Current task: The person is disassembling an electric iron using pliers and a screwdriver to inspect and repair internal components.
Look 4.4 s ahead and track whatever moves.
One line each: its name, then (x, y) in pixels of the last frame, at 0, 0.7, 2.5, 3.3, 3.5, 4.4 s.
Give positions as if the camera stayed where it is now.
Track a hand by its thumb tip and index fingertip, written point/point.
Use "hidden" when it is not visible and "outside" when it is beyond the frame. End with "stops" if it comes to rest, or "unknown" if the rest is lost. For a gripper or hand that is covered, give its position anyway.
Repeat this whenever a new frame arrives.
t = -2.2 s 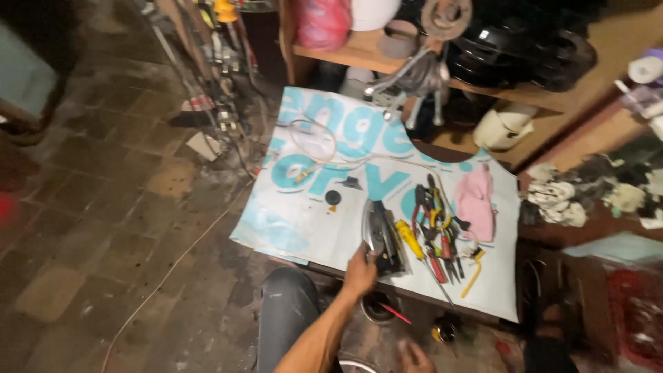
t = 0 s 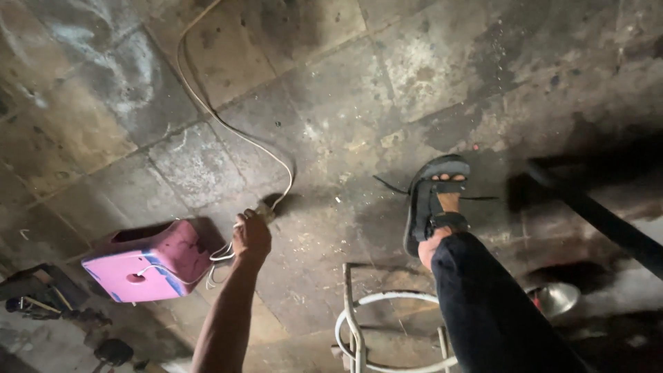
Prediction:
beige power strip: (262, 213) (451, 306) outside outside outside outside
white charger with cable: hidden (407, 300) hidden outside outside outside
left hand: (256, 224)/(247, 214) (410, 289)/(420, 309) outside outside outside (655, 216)/outside

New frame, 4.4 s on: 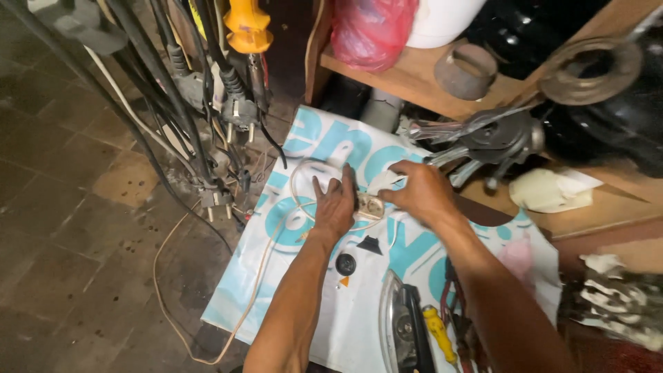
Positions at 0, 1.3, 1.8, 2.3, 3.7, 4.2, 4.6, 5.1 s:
white charger with cable: (384, 182) (285, 276) (296, 237) (285, 278) stops
left hand: (346, 214)/(346, 168) (296, 281)/(291, 270) (302, 252)/(277, 229) (310, 287)/(281, 258) outside outside outside outside
right hand: (383, 200)/(392, 175) outside unknown

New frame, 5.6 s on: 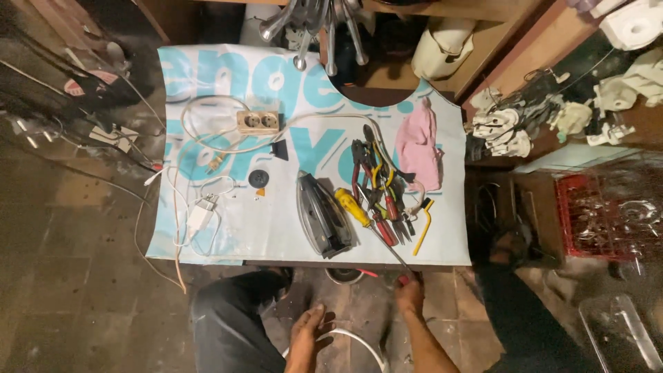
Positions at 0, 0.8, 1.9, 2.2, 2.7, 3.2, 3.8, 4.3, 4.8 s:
red-handled screwdriver: (381, 227) (381, 227) (381, 227) (381, 227) (381, 227) (381, 227) (377, 223) (374, 221) (392, 258)
left hand: (317, 308)/(327, 310) (325, 308)/(325, 291) (347, 219)/(350, 209) (354, 212)/(354, 202) (256, 202)/(253, 195) (256, 203)/(255, 208) (273, 215)/(271, 211) (297, 250)/(296, 241) (305, 246)/(305, 237)
right hand: (399, 283)/(401, 278) (422, 262)/(421, 256) (405, 203)/(403, 194) (379, 209)/(382, 202) (379, 207)/(380, 200) (414, 188)/(417, 186) (374, 229)/(373, 221) (377, 230)/(381, 216) (389, 245)/(383, 237)

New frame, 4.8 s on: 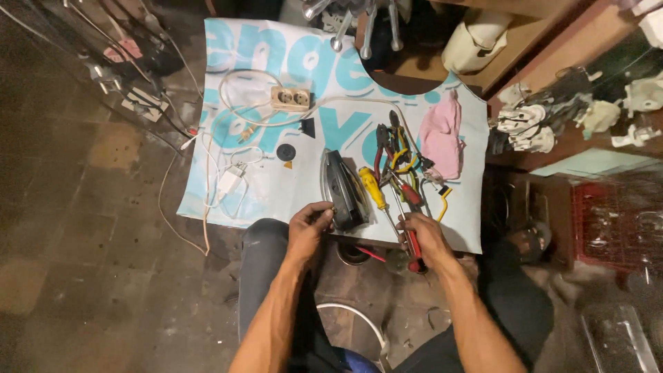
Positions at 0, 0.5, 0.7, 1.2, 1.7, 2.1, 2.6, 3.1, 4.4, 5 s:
red-handled screwdriver: (410, 234) (370, 249) (366, 252) (361, 256) (364, 248) (365, 247) (366, 249) (367, 251) (373, 267) (375, 260)
left hand: (331, 214)/(330, 206) (328, 207)/(327, 201) (331, 210)/(329, 205) (323, 213)/(324, 208) (328, 216)/(326, 211) (336, 222)/(332, 215) (341, 223)/(338, 217) stops
right hand: (407, 223)/(401, 217) (368, 250)/(363, 232) (363, 254)/(356, 238) (357, 259)/(350, 245) (361, 249)/(354, 239) (364, 248)/(352, 229) (364, 250)/(353, 230) (362, 251)/(351, 227) (360, 243)/(352, 229) (361, 239)/(355, 236)

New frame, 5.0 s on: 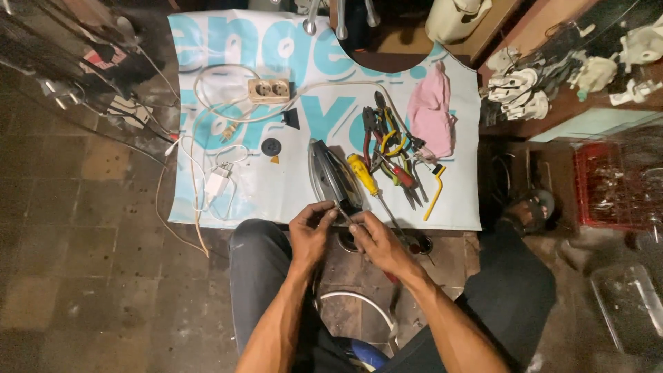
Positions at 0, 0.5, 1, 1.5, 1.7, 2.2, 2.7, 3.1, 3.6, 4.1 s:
red-handled screwdriver: (371, 247) (371, 247) (371, 247) (371, 244) (384, 223) (373, 221) (370, 221) (373, 222) (361, 235) (360, 245)
left hand: (337, 214)/(332, 204) (334, 213)/(336, 206) (335, 212)/(337, 206) (315, 204)/(322, 202) (319, 213)/(319, 211) (324, 211)/(321, 210) (324, 202)/(320, 207) (316, 193)/(329, 202) (313, 187)/(325, 196) (323, 190)/(335, 195)
right hand: (356, 226)/(349, 224) (355, 227)/(349, 225) (355, 228)/(349, 227) (355, 227)/(351, 225) (362, 218)/(358, 216) (366, 210)/(360, 207) (367, 207)/(361, 205) (369, 206)/(361, 202) (354, 219)/(348, 214) (350, 220)/(346, 219)

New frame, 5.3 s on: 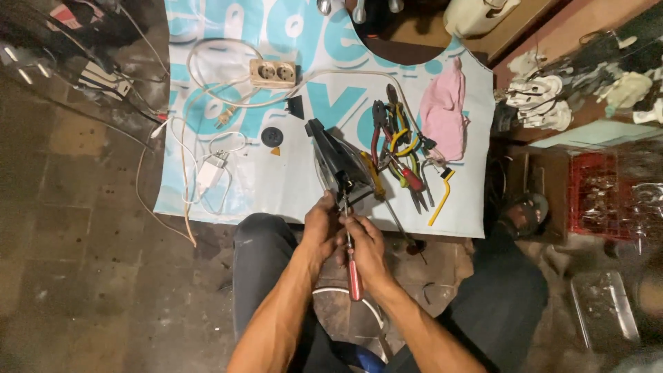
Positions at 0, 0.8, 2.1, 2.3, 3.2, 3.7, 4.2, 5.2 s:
black electric iron: (338, 164) (337, 164) (338, 168) (340, 169) (337, 164) (346, 158) stops
red-handled screwdriver: (351, 259) (350, 258) (354, 256) (356, 256) (365, 217) (363, 207) (367, 208) (373, 203)
left hand: (325, 191)/(333, 203) (327, 193)/(336, 201) (327, 195)/(336, 203) (328, 195)/(338, 203) (329, 187)/(335, 193) (335, 183)/(341, 186) stops
right hand: (350, 218)/(341, 219) (349, 218)/(340, 220) (350, 216)/(343, 219) (350, 215)/(345, 218) (355, 208)/(358, 207) (358, 202)/(362, 204) (357, 205)/(363, 204) (363, 202)/(367, 199)

